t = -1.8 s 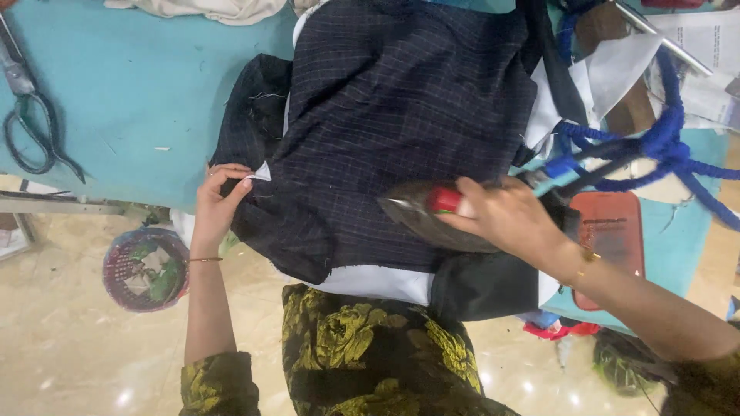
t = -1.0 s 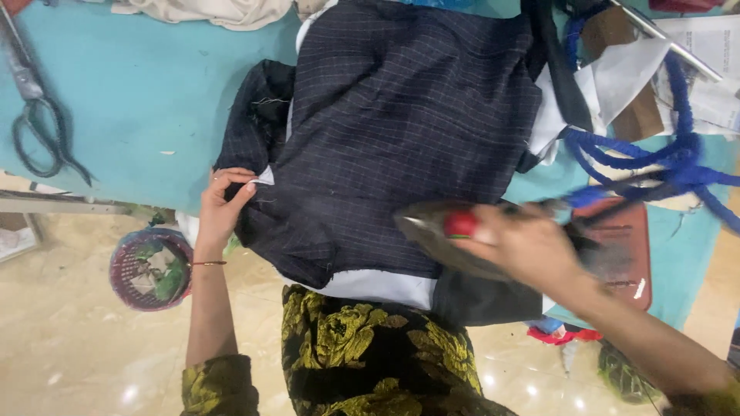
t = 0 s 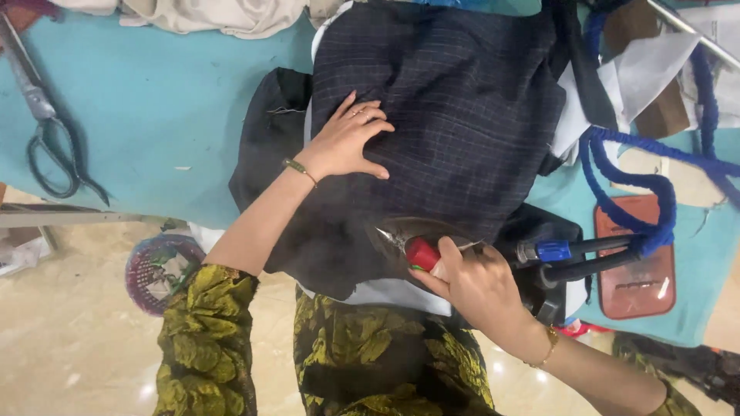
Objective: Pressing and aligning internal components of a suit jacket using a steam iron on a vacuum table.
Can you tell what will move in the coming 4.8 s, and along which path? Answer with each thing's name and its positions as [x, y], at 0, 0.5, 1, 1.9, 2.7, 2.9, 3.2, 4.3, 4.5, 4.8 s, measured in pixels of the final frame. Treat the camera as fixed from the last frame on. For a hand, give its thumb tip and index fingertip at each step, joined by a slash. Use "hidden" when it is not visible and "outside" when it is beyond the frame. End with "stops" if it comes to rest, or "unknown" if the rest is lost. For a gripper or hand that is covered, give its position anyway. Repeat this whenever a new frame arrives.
steam iron with red handle: [451, 257] [390, 220] [483, 245] [373, 244] [435, 268] [515, 280] [666, 281] [653, 290] stops
navy plaid suit jacket: [416, 150] [417, 152] [417, 154] [398, 159] [408, 166] [407, 167] [419, 173] [414, 174] [411, 175] [408, 176]
left hand: [390, 183]/[390, 131] [375, 163]/[380, 131] [360, 153]/[366, 130] [279, 212]/[263, 189] [277, 208]/[265, 191] [276, 208]/[264, 191] [275, 204]/[267, 188] [325, 215]/[306, 217] [319, 214]/[296, 230] [315, 218]/[285, 240]
right hand: [417, 274]/[446, 255] [346, 227]/[377, 207] [455, 248]/[478, 223] [369, 245]/[392, 224] [419, 248]/[445, 225] [499, 248]/[531, 219] [682, 248]/[704, 251] [517, 238]/[526, 220] [517, 249]/[528, 229] [517, 251]/[528, 234]

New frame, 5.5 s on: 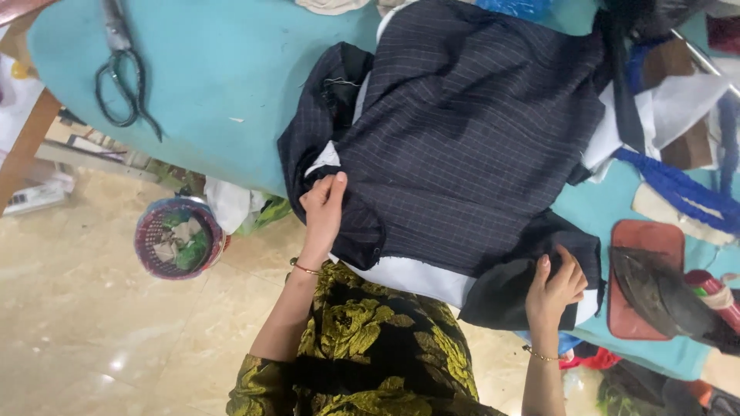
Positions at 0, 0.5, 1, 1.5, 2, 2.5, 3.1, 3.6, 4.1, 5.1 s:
navy plaid suit jacket: [451, 156] [450, 158] [449, 160] [466, 149] [471, 152] [465, 152] [444, 154] [381, 49] [438, 89] [405, 104]
left hand: [341, 177]/[346, 192] [361, 186]/[339, 199] [354, 176]/[341, 199] [423, 145]/[409, 129] [339, 176]/[323, 161] [404, 268]/[362, 246] [348, 230]/[352, 223] unknown
right hand: [547, 258]/[560, 250] [541, 274]/[553, 264] [497, 273]/[532, 254] [599, 242]/[610, 258] [555, 190]/[567, 175] [335, 96]/[296, 93] outside outside outside [631, 179]/[639, 171]

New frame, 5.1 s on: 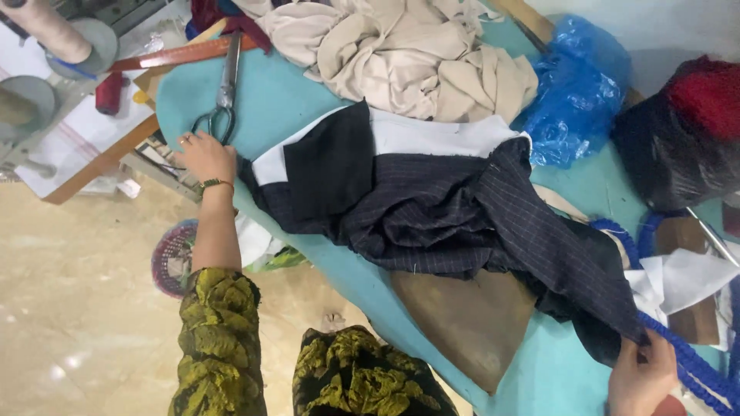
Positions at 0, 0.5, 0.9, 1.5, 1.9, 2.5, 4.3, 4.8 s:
navy plaid suit jacket: [434, 202] [423, 201] [430, 202] [415, 201] [430, 190] [478, 215] [507, 114] [455, 227]
large black tailor's scissors: [225, 102] [226, 120] [437, 94] [557, 85] [579, 92] [589, 119] stops
left hand: [221, 147]/[203, 136] [219, 157]/[210, 172] [430, 138]/[429, 139] [560, 123]/[535, 115] [594, 156]/[582, 142] [473, 217]/[472, 181] [481, 17]/outside [390, 265]/[388, 262]
right hand: [631, 335]/[640, 330] [597, 340]/[609, 332] [588, 342]/[595, 331] [590, 333]/[591, 324] [609, 329]/[623, 323] [709, 365]/[705, 352] unknown

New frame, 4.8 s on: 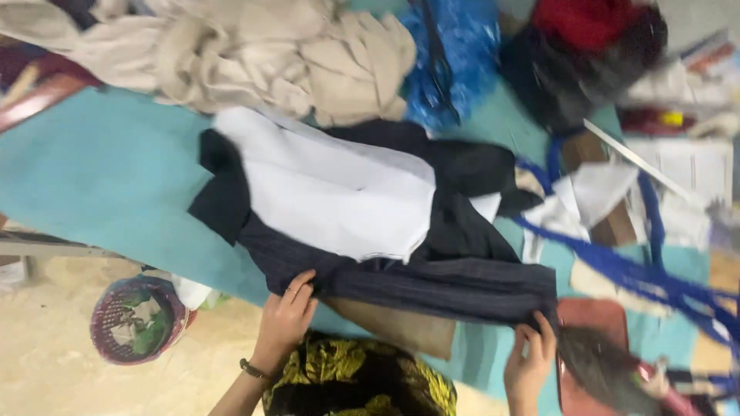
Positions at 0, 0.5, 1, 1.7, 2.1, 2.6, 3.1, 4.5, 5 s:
navy plaid suit jacket: [370, 225] [376, 215] [366, 209] [372, 215] [374, 211] [372, 212] [369, 207] [376, 207] [376, 207]
left hand: [312, 293]/[309, 290] [423, 337]/[433, 310] [452, 404]/[453, 358] [425, 291]/[434, 246] [427, 334]/[438, 300] [448, 353]/[459, 338] [444, 312]/[444, 273] [458, 323]/[443, 280] [459, 327]/[450, 286]
right hand: [520, 330]/[518, 326] [487, 264]/[499, 248] [459, 189]/[473, 182] [484, 267]/[489, 278] [485, 275]/[489, 271] [456, 248]/[464, 257] [469, 238]/[471, 249] [463, 285]/[460, 275] [453, 270]/[457, 255]

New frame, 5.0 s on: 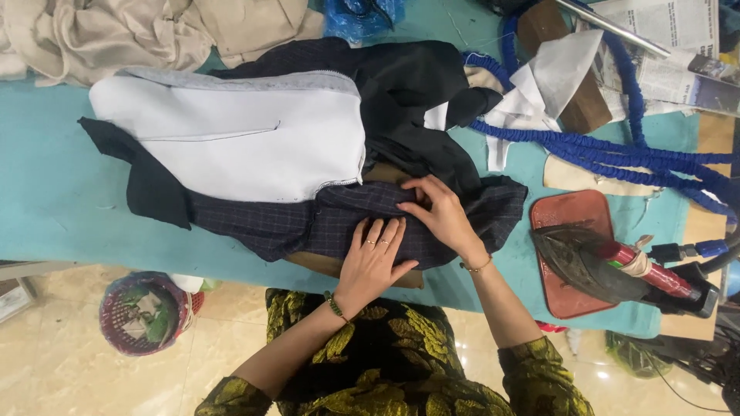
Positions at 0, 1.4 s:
right hand: [403, 204]/[404, 188] [579, 263]/[618, 231]

